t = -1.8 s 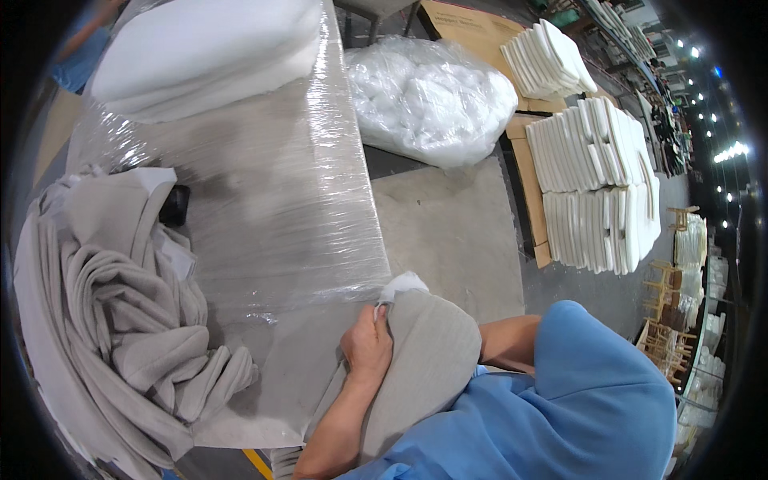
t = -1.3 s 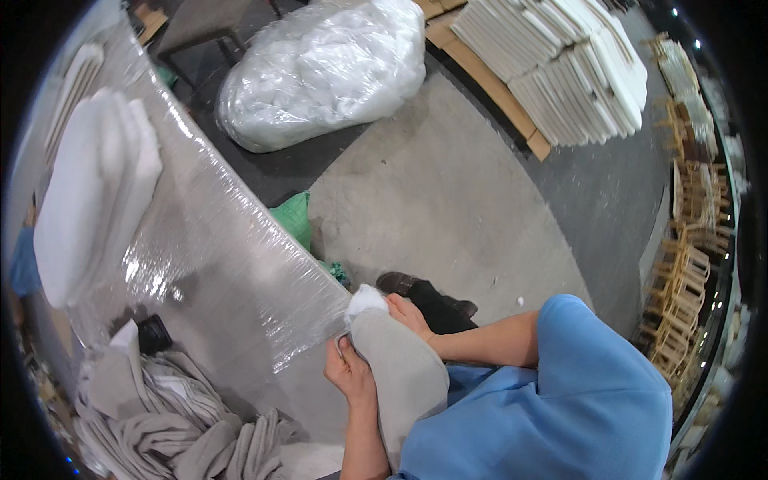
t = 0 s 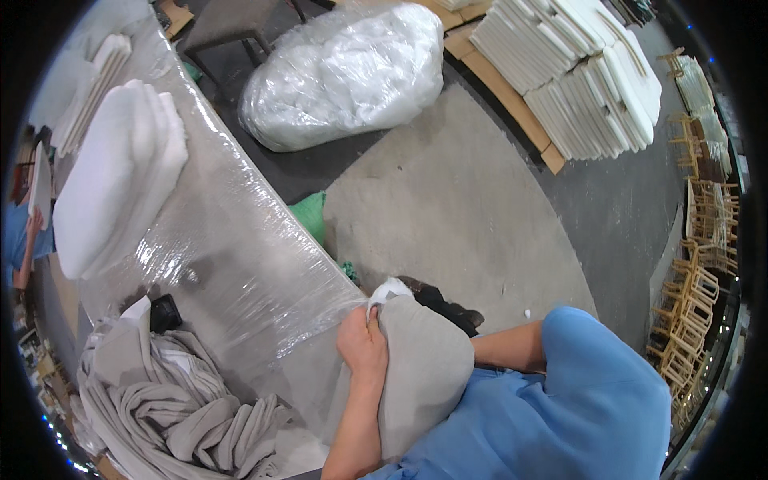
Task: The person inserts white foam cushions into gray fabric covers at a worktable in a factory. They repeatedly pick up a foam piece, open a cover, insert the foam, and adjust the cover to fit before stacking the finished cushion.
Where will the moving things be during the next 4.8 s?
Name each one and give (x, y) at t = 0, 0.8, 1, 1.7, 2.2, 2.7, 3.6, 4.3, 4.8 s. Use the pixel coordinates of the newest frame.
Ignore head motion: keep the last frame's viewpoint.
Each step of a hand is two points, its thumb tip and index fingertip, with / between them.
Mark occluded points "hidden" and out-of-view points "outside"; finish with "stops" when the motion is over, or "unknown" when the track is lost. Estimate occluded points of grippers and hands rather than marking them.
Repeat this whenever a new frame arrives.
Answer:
foam cushion in gray fabric cover: (418, 370) (430, 370) (434, 367) (431, 364) (429, 365) (434, 360) (399, 368) (396, 376) (412, 359)
left hand: (374, 309)/(370, 320) (397, 299)/(389, 305) (399, 297)/(390, 305) (391, 303)/(384, 304) (394, 304)/(387, 305) (394, 286)/(386, 291) (385, 339)/(381, 314) (357, 337)/(359, 320) (377, 325)/(377, 308)
right hand: (400, 320)/(402, 320) (408, 293)/(413, 293) (407, 286)/(415, 285) (413, 284)/(412, 282) (407, 293)/(412, 293) (401, 278)/(408, 281) (370, 291)/(379, 298) (380, 257)/(365, 289) (384, 239)/(373, 272)

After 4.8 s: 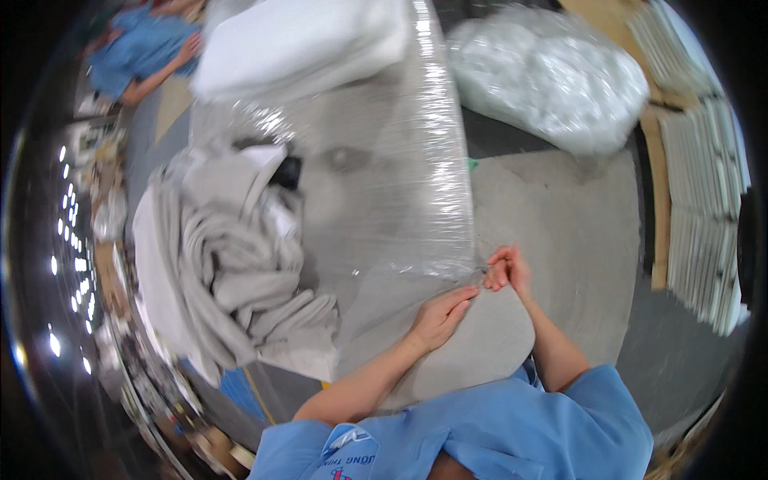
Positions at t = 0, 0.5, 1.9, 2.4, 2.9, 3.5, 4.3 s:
foam cushion in gray fabric cover: (468, 348) (416, 361) (318, 404) (346, 397) (410, 354) (422, 359) (431, 365)
left hand: (466, 303)/(474, 290) (307, 383)/(304, 371) (311, 385)/(304, 370) (387, 348)/(388, 337) (416, 317)/(416, 313) (484, 307)/(475, 302) (509, 333)/(499, 328)
right hand: (515, 241)/(489, 261) (474, 312)/(468, 286) (373, 435)/(368, 403) (414, 384)/(426, 370) (466, 328)/(471, 328) (474, 322)/(468, 329) (499, 319)/(491, 322)

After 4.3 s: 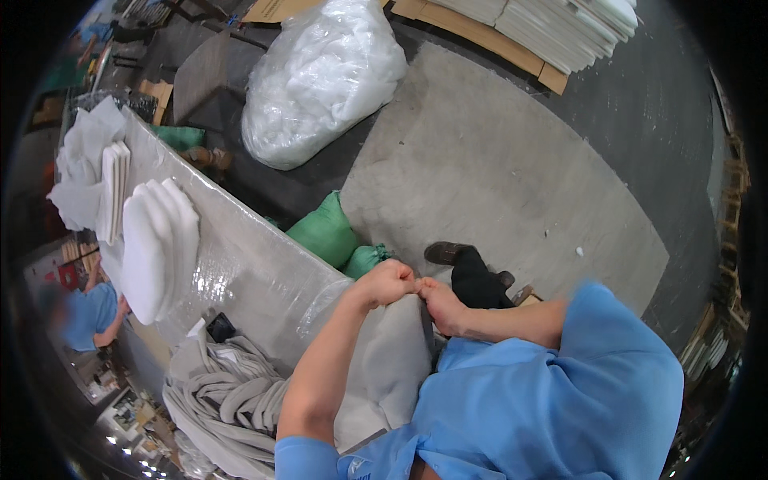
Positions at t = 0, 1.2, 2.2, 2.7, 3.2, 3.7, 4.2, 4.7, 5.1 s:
foam cushion in gray fabric cover: (386, 364) (400, 351) (426, 335) (437, 337) (455, 330) (419, 357) (421, 351) stops
left hand: (419, 286)/(405, 292) (438, 284)/(430, 291) (425, 272)/(427, 280) (423, 272)/(422, 283) (416, 265)/(415, 269) (381, 350)/(386, 350) (385, 368)/(391, 368) (394, 379)/(403, 381) (413, 387)/(421, 387)
right hand: (413, 283)/(408, 291) (436, 257)/(426, 265) (425, 255)/(423, 269) (416, 257)/(416, 273) (414, 259)/(420, 267) (334, 296)/(353, 302) (357, 329)/(361, 306) (357, 326)/(361, 309) (351, 332)/(354, 315)

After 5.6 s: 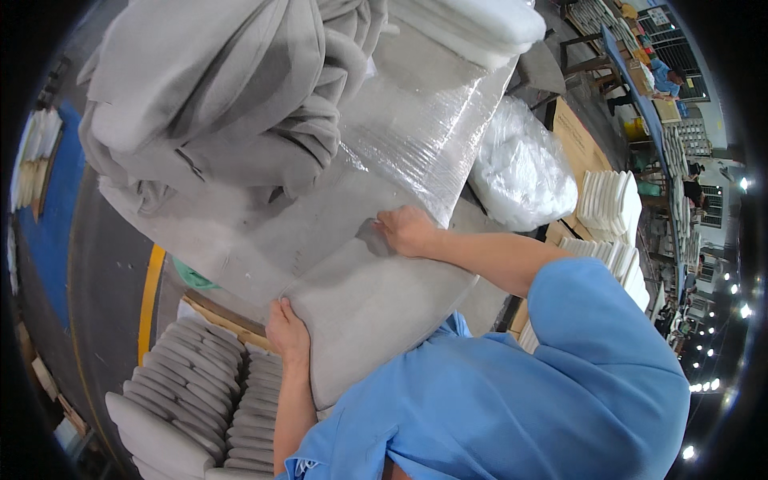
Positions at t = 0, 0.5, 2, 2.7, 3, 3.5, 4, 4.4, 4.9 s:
foam cushion in gray fabric cover: (374, 310) (373, 305) (361, 317) (382, 300) (384, 294) (382, 298) (383, 297) (378, 305) (386, 301)
left hand: (285, 299)/(287, 309) (278, 325)/(274, 329) (306, 364)/(296, 346) (313, 326)/(293, 312) (344, 275)/(327, 267) (325, 261)/(319, 271) (306, 295)/(290, 288) (315, 342)/(284, 337) (298, 329)/(290, 335)
right hand: (375, 228)/(386, 228) (425, 216)/(425, 182) (429, 278)/(410, 251) (392, 231)/(389, 214) (392, 222)/(392, 214) (377, 209)/(378, 209) (386, 211)/(386, 199) (429, 252)/(451, 210) (414, 228)/(450, 223)

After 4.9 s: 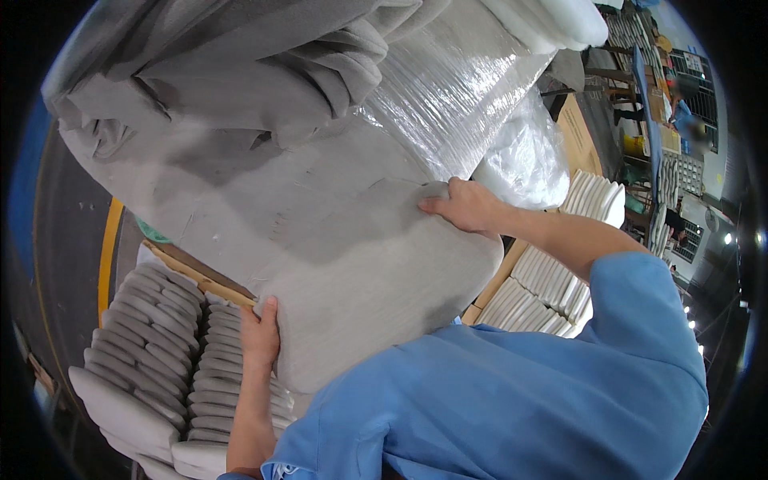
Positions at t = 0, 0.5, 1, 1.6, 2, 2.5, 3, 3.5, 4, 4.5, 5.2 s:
foam cushion in gray fabric cover: (374, 278) (370, 269) (359, 264) (380, 274) (365, 279) (341, 220) (347, 227) (257, 265) (282, 240) (261, 271) (277, 249)
left hand: (271, 299)/(260, 302) (254, 272)/(264, 282) (285, 289)/(261, 267) (322, 227)/(305, 235) (261, 233)/(244, 227) (231, 322)/(207, 282) (212, 328)/(215, 287) (76, 214)/(93, 191) (108, 136)/(138, 118) (101, 175)/(133, 158) (109, 168)/(141, 140)
right hand: (420, 204)/(456, 203) (416, 176)/(434, 181) (397, 190)/(415, 181) (387, 187)/(386, 177) (411, 159)/(419, 146) (511, 144)/(466, 137) (497, 166)/(478, 164) (384, 290)/(357, 271) (138, 176)/(112, 128) (195, 280)/(197, 267) (164, 218)/(152, 201)

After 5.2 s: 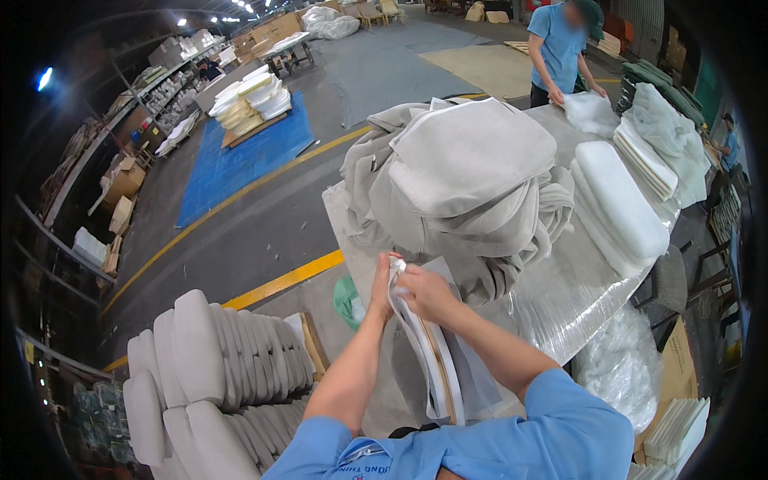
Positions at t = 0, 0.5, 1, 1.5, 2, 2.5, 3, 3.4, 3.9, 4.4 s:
foam cushion in gray fabric cover: (434, 348) (439, 347) (438, 343) (431, 328) (434, 331) (432, 340) (440, 336) stops
small tuft of white batting: (400, 265) (387, 262) (345, 293) hidden hidden hidden hidden hidden hidden hidden
left hand: (379, 251)/(399, 254) (379, 279)/(399, 268) (344, 290)/(348, 290) (374, 277)/(370, 269) (371, 272)/(383, 265) (376, 247)/(395, 238) (383, 232)/(399, 233) (407, 279)/(394, 262) (391, 268)/(395, 269) (394, 266)/(400, 268)
right hand: (398, 293)/(398, 282) (383, 264)/(384, 257) (397, 267)/(387, 231) (422, 267)/(422, 228) (405, 237)/(394, 240) (394, 219)/(377, 231) (409, 229)/(391, 229) (407, 264)/(397, 255) (410, 261)/(404, 255) (403, 259)/(402, 259)

